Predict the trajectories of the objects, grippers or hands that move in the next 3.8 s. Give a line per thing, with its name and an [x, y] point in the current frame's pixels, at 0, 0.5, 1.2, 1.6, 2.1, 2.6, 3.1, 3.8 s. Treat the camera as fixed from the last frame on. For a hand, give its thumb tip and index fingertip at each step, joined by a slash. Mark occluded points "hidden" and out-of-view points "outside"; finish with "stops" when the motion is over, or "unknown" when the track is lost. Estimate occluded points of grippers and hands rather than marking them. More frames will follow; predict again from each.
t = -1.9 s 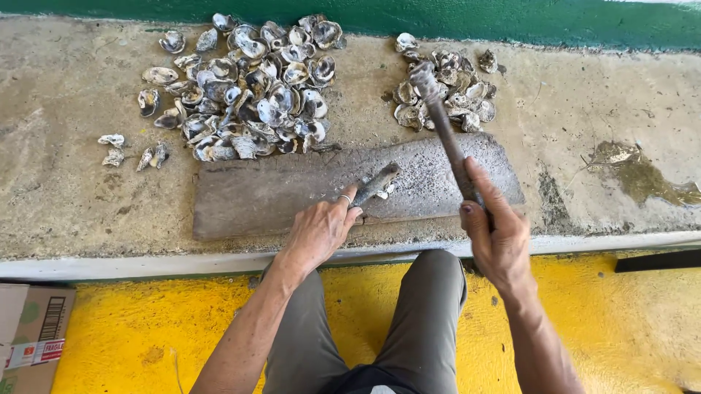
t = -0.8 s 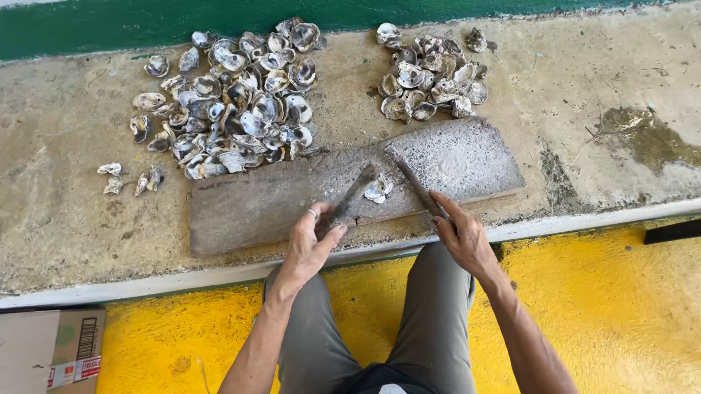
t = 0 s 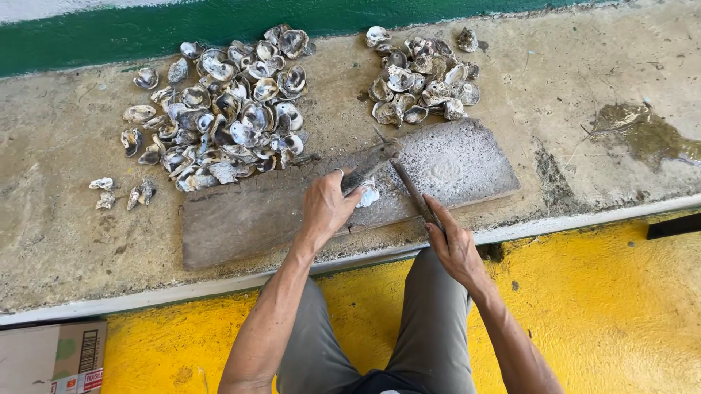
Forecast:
metal striking rod: [416, 197] [416, 164] [402, 168] [399, 163] [409, 165] [404, 172] [396, 179] [396, 176]
wooden-handled nail punch: [359, 173] [351, 202] [362, 230] [330, 216] [323, 159] [364, 73] [240, 131] [274, 133]
white oyster shell: [367, 195] [374, 218] [368, 239] [350, 226] [343, 186] [409, 68] stops
left hand: [360, 191]/[350, 177] [364, 216]/[356, 215] [358, 239]/[355, 233] [338, 228]/[332, 222] [334, 183]/[326, 182] [370, 95]/[363, 95] [244, 149]/[232, 143] [260, 155]/[255, 138]
right hand: [428, 224]/[429, 195] [396, 220]/[410, 202] [394, 222]/[399, 204] [397, 210]/[406, 195] [412, 207]/[415, 198] [414, 208]/[417, 187] [407, 213]/[411, 193] [403, 211]/[411, 190]

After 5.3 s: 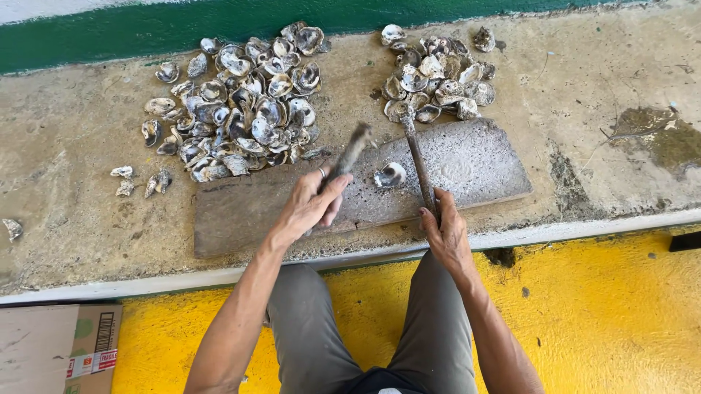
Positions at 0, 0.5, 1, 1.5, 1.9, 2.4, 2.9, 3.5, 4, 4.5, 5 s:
metal striking rod: [421, 170] [420, 172] [420, 172] [395, 178] [392, 180] [418, 159] [428, 153] [435, 183] [431, 200] [429, 206] [425, 209]
wooden-handled nail punch: [344, 162] [349, 189] [354, 187] [355, 185] [354, 192] [359, 190] [359, 188] [360, 192] [365, 187] [347, 198] [349, 196]
left hand: [341, 178]/[344, 182] [347, 206]/[336, 213] [352, 207]/[341, 197] [354, 200]/[341, 204] [353, 210]/[351, 213] [354, 210]/[358, 208] [353, 205]/[354, 186] [352, 211]/[355, 189] [361, 202]/[367, 186] [341, 220]/[347, 197] [344, 215]/[344, 191]
right hand: [424, 209]/[433, 193] [423, 209]/[433, 191] [423, 209]/[429, 192] [417, 224]/[416, 186] [415, 222]/[411, 184] [442, 212]/[443, 176] [452, 212]/[455, 172] [449, 217]/[451, 185] [449, 234]/[449, 202] [446, 238]/[447, 206] [444, 243]/[444, 211]

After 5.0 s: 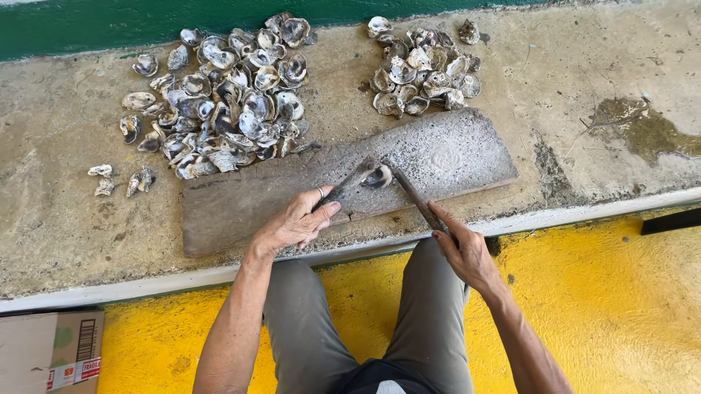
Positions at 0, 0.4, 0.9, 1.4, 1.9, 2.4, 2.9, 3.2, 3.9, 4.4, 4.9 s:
metal striking rod: [416, 200] [418, 198] [420, 166] [414, 148] [398, 157] [395, 155] [394, 150] [423, 111] [426, 111] [406, 120] [395, 152]
wooden-handled nail punch: [341, 189] [354, 188] [363, 175] [352, 174] stops
left hand: [337, 208]/[335, 185] [349, 208]/[352, 188] [364, 194]/[366, 176] [351, 188]/[355, 175] [350, 187]/[344, 169] [349, 185]/[353, 172] [347, 184]/[351, 170] [349, 183]/[351, 173] [351, 183]/[354, 184] [350, 183]/[352, 175] [350, 183]/[353, 178]
right hand: [435, 233]/[435, 202] [434, 232]/[433, 201] [438, 202]/[438, 172] [431, 192]/[434, 155] [422, 200]/[415, 159] [418, 196]/[411, 165] [417, 194]/[411, 160] [446, 171]/[451, 132] [445, 174]/[455, 126] [429, 176]/[430, 130] [419, 190]/[410, 153]

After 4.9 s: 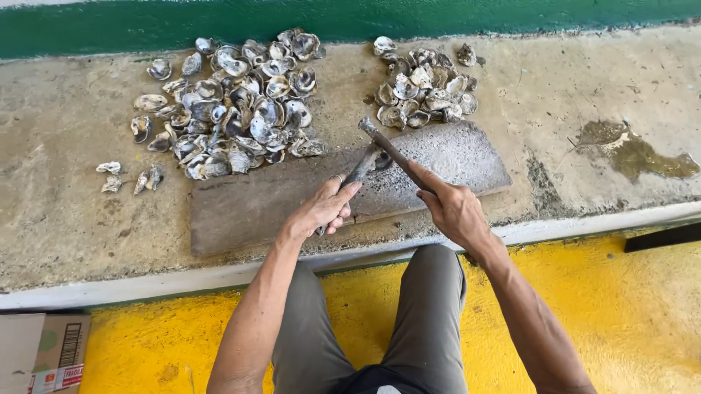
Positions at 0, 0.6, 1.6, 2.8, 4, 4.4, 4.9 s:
metal striking rod: [399, 159] [400, 152] [391, 159] [398, 147] [403, 135] [404, 133] [415, 152]
left hand: [355, 187]/[356, 185] [357, 187]/[356, 186] [356, 187]/[356, 190] [356, 190]/[357, 196] [354, 191]/[355, 197] [354, 190]/[354, 200] [361, 205]/[357, 208]
right hand: [420, 194]/[413, 160] [423, 192]/[418, 156] [411, 196]/[407, 167] [420, 187]/[416, 158] [425, 185]/[425, 151] [427, 184]/[427, 146] [413, 190]/[420, 179]

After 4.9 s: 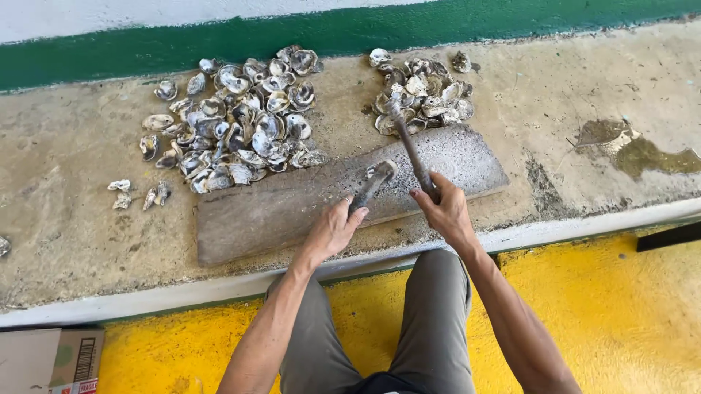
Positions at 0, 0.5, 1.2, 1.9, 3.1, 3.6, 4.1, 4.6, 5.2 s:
metal striking rod: [414, 156] [393, 142] [393, 139] [405, 137] [411, 140] [412, 138] [412, 137] [426, 131] [422, 132]
wooden-handled nail punch: [364, 195] [361, 199] [360, 191] [362, 156] [242, 127] [259, 127] [262, 123] [354, 148] [346, 157]
blue-grey oyster shell: [263, 143] [263, 143] [263, 143] [263, 143] hidden hidden hidden [370, 175] [382, 176]
left hand: [363, 210]/[360, 214] [361, 215]/[358, 220] [361, 212]/[368, 217] [375, 175]/[366, 168] [255, 145]/[246, 143] [263, 145]/[250, 137] [266, 147]/[259, 138] [360, 169]/[353, 169] [349, 165]/[347, 177]
right hand: [414, 194]/[421, 183] [391, 174]/[406, 165] [395, 173]/[406, 165] [394, 174]/[408, 161] [406, 166]/[410, 161] [408, 166]/[411, 162] [409, 165]/[413, 160] [417, 161]/[421, 156] [415, 162]/[419, 157]

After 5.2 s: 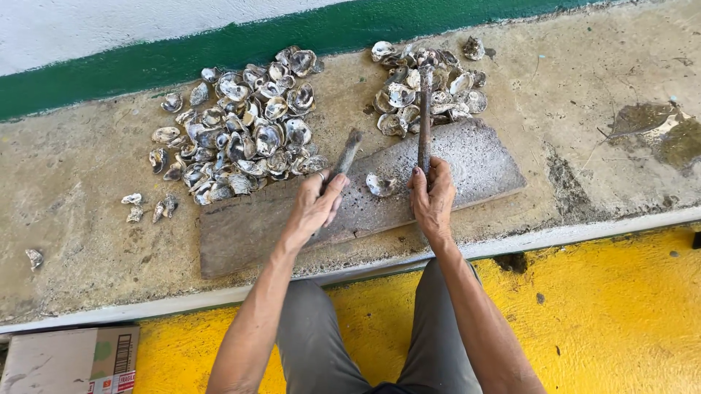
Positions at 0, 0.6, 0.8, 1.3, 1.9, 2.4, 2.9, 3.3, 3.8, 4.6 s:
metal striking rod: [424, 134] [420, 137] [421, 138] [420, 135] [416, 140] [372, 155] [367, 178] [375, 152] [357, 150] [390, 134]
wooden-handled nail punch: [340, 167] [336, 200] [336, 198] [337, 202] [338, 200] [337, 200] [333, 209] [346, 203] stops
blue-grey oyster shell: [381, 184] [381, 184] [381, 184] [371, 184] [365, 183] stops
left hand: [341, 178]/[343, 188] [335, 197]/[345, 213] [335, 198]/[346, 212] [338, 197]/[347, 214] [339, 196]/[346, 213] [337, 190]/[341, 214] [336, 204]/[353, 208] [347, 200]/[363, 200] stops
right hand: [417, 169]/[422, 162] [414, 169]/[420, 162] [414, 169]/[421, 161] [414, 169]/[420, 162] [412, 172]/[416, 161] [396, 203]/[397, 165] [393, 214]/[386, 177] [413, 200]/[403, 164] [396, 195]/[382, 163] [417, 188]/[416, 148]

